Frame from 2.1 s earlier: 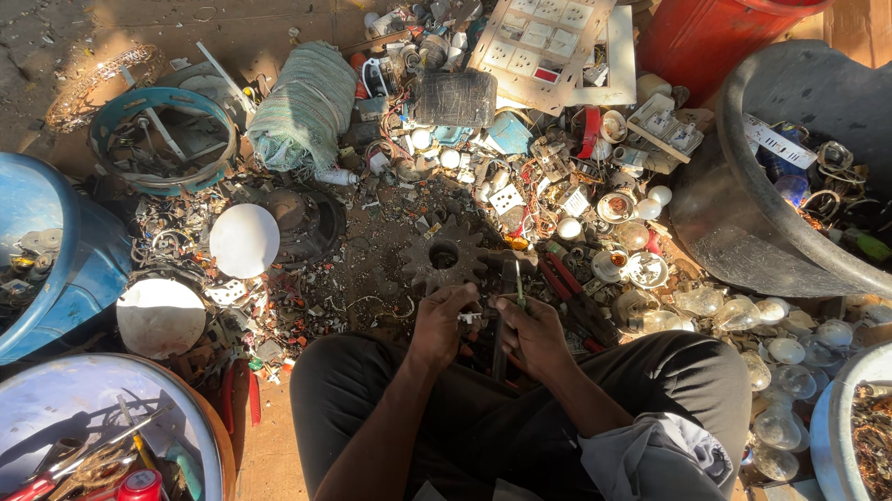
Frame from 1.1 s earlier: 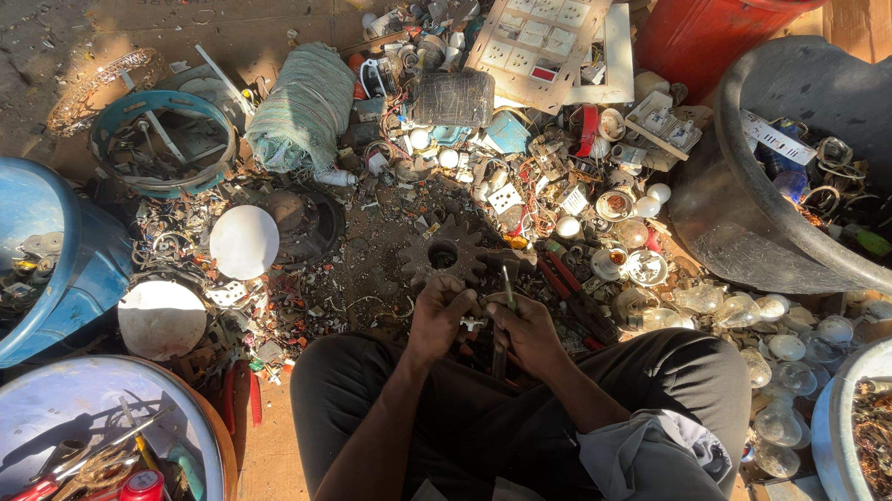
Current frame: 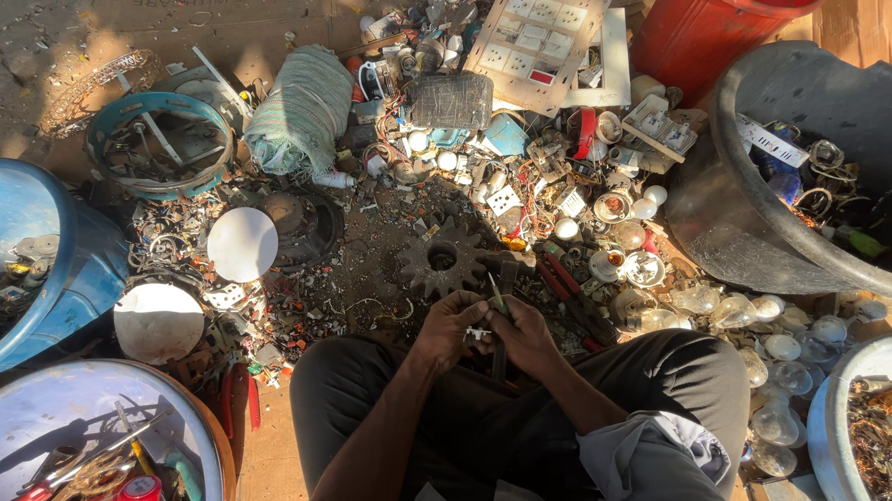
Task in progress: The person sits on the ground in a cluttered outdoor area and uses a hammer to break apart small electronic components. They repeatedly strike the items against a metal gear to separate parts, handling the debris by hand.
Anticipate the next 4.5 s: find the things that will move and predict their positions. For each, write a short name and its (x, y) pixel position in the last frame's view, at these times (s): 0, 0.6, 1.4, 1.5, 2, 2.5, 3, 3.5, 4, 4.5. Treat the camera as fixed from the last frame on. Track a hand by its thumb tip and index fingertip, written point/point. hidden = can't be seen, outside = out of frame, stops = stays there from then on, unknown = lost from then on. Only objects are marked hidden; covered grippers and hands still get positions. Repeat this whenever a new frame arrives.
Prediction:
green-handled screwdriver: (498, 298) (506, 294) (498, 313) (498, 314) (511, 299) (524, 266) (496, 285) (545, 297) (660, 315) (831, 344)
small white socket piece: (478, 334) (477, 328) (476, 327) (474, 327) (478, 324) (447, 301) (460, 302) (323, 288) (463, 326) (496, 325)
left hand: (482, 300)/(484, 306) (481, 299)/(489, 305) (477, 302)/(485, 306) (478, 303)/(485, 307) (481, 300)/(489, 304) (443, 281)/(448, 283) (448, 285)/(460, 282) (316, 275)/(325, 269) (452, 309)/(463, 306) (492, 321)/(498, 315)
right hand: (490, 311)/(485, 316) (494, 308)/(486, 306) (492, 316)/(486, 298) (491, 315)/(485, 300) (496, 307)/(493, 301) (514, 271)/(522, 271) (483, 297)/(479, 295) (531, 310)/(526, 308) (646, 333)/(643, 326) (770, 391)/(780, 367)

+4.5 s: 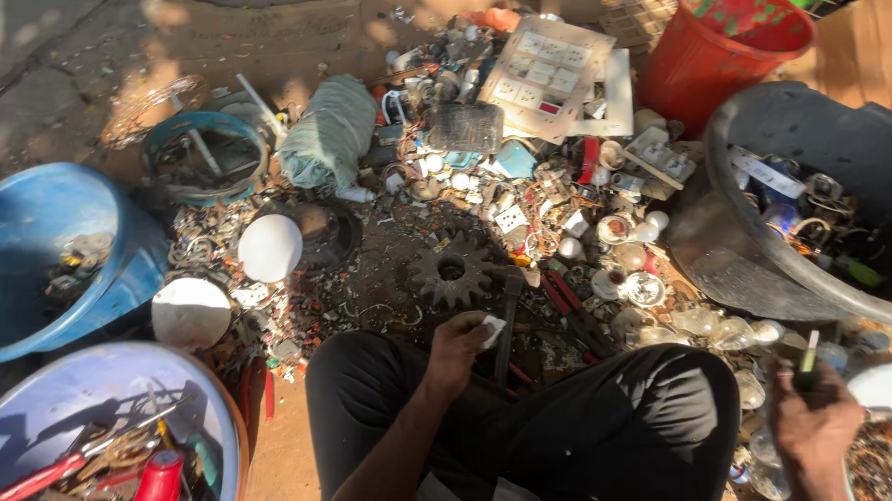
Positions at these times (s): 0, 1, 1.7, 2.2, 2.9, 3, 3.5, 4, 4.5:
green-handled screwdriver: (808, 359) (463, 304) (463, 305) (553, 298) (617, 286) (626, 284) (672, 276) hidden hidden
small white socket piece: (492, 330) (431, 317) (442, 330) (523, 307) hidden hidden hidden hidden hidden
white round plastic cover: (270, 248) (390, 291) (402, 326) (495, 303) hidden hidden hidden hidden hidden
small grey bulb base: hidden hidden (296, 288) (365, 288) (453, 287) (450, 290) (449, 297) (442, 280) (454, 274)
left hand: (488, 325)/(494, 320) (366, 301)/(378, 296) (298, 301)/(285, 291) (309, 278)/(281, 266) (460, 281)/(451, 269) (461, 288)/(452, 277) (462, 296)/(452, 285) (455, 276)/(449, 273) (469, 271)/(467, 268)
right hand: (751, 404)/(761, 381) (445, 316)/(441, 305) (450, 323)/(445, 316) (529, 309)/(524, 310) outside outside (661, 290)/(669, 294) (552, 293)/(565, 290) (547, 297)/(549, 283)

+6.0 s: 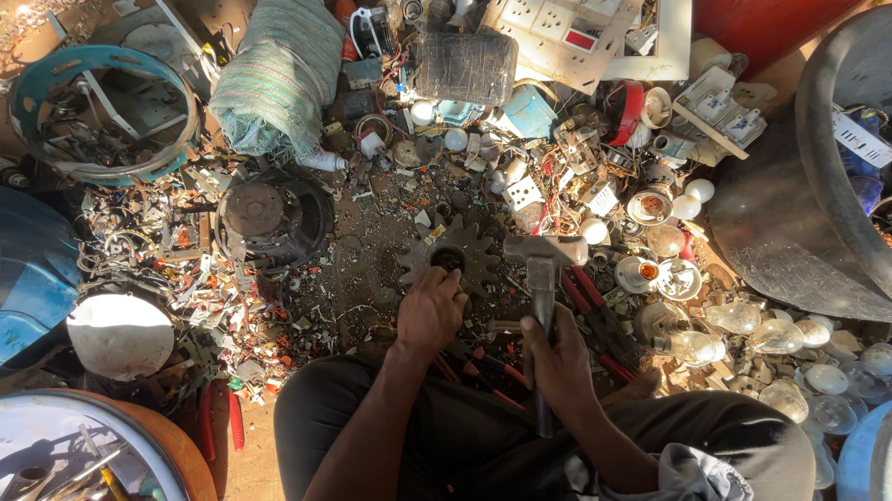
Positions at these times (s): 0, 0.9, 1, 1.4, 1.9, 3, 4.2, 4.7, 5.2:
metal hammer: (542, 289) (513, 297) (520, 308) (517, 304) (493, 300) (509, 293) (518, 313) stops
small grey bulb base: hidden hidden hidden hidden hidden hidden (443, 270) (389, 262) (398, 256)
left hand: (464, 300)/(453, 270) (462, 302)/(442, 253) (462, 302)/(442, 253) (462, 302)/(443, 254) (462, 306)/(443, 259) (458, 296)/(450, 266) (454, 277)/(450, 255) (408, 256)/(394, 239) (412, 253)/(399, 240)
right hand: (527, 326)/(531, 316) (510, 341)/(518, 311) (507, 343)/(517, 313) (506, 340)/(518, 309) (497, 340)/(511, 311) (506, 339)/(515, 307) (506, 334)/(522, 308) (491, 282)/(495, 265) (518, 273)/(504, 258)

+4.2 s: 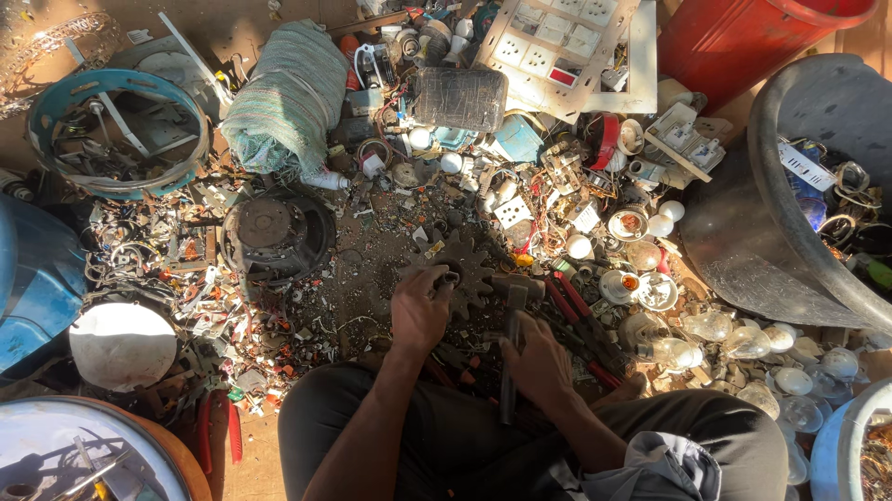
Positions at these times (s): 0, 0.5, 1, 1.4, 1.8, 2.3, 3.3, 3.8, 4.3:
metal hammer: (514, 323) (518, 314) (518, 314) (518, 314) (518, 314) (518, 314) (508, 311) (447, 302) (430, 296)
small grey bulb base: (443, 281) (390, 274) (398, 268) (401, 268) (405, 270) hidden hidden hidden hidden
small white component with metal cap: hidden hidden hidden hidden hidden (475, 297) (400, 297) (399, 287) (400, 288)
left hand: (454, 288)/(450, 266) (409, 268)/(395, 252) (412, 265)/(399, 252) (417, 267)/(410, 263) (420, 270)/(409, 258) (470, 299)/(478, 299) (393, 307)/(389, 288) (396, 303)/(386, 278) (389, 301)/(385, 281)
right hand: (503, 344)/(518, 318) (491, 292)/(494, 275) (516, 283)/(503, 269) (661, 263)/(638, 261) (590, 256)/(602, 235) (471, 322)/(493, 289) (493, 322)/(497, 328) (460, 343)/(469, 310) (443, 338)/(450, 302)

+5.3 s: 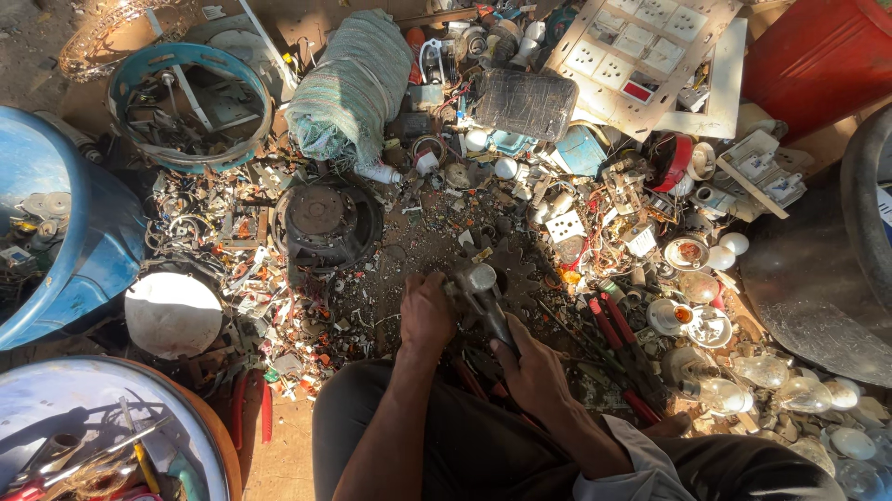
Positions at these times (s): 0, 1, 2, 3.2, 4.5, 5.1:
metal hammer: (488, 303) (533, 338) (509, 299) (515, 309) (511, 305) (527, 310)
small white component with metal cap: (452, 288) (435, 279) hidden hidden (457, 271) (524, 334)
left hand: (444, 300)/(442, 284) (440, 290)/(427, 277) (465, 295)/(460, 255) (410, 266)/(399, 256) (453, 278)/(451, 276) (510, 333)/(513, 329)
right hand: (493, 344)/(499, 312) (538, 361)/(528, 354) (510, 348)/(518, 314) (516, 355)/(526, 321) (520, 351)/(521, 333) (532, 345)/(540, 321)

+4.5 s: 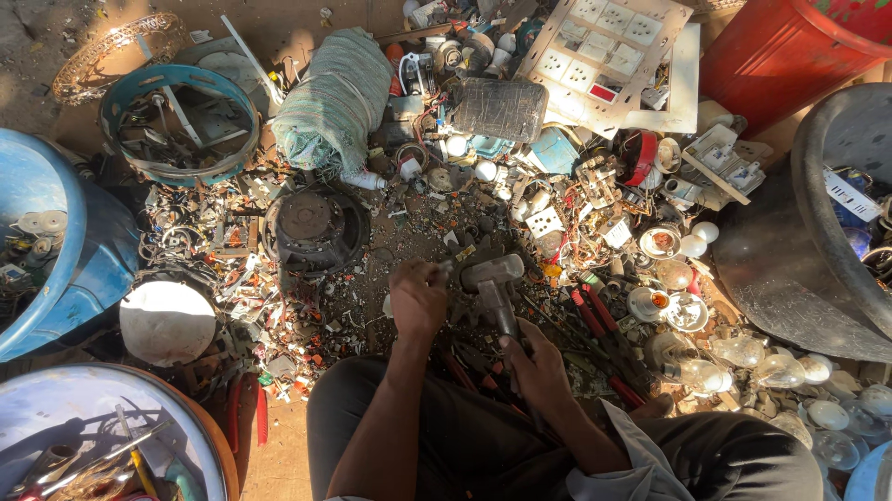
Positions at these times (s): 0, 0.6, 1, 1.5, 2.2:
metal hammer: (498, 298) (512, 300) (512, 315) stops
small white component with metal cap: (443, 267) (509, 323) hidden hidden hidden
left hand: (440, 274)/(438, 272) (496, 323)/(499, 320) (399, 289)/(384, 281) (417, 293)/(383, 263) (415, 305)/(418, 301)
right hand: (507, 341)/(508, 324) (517, 333)/(524, 310) (521, 317)/(520, 304) (856, 289)/(849, 280) (652, 295)/(655, 278)

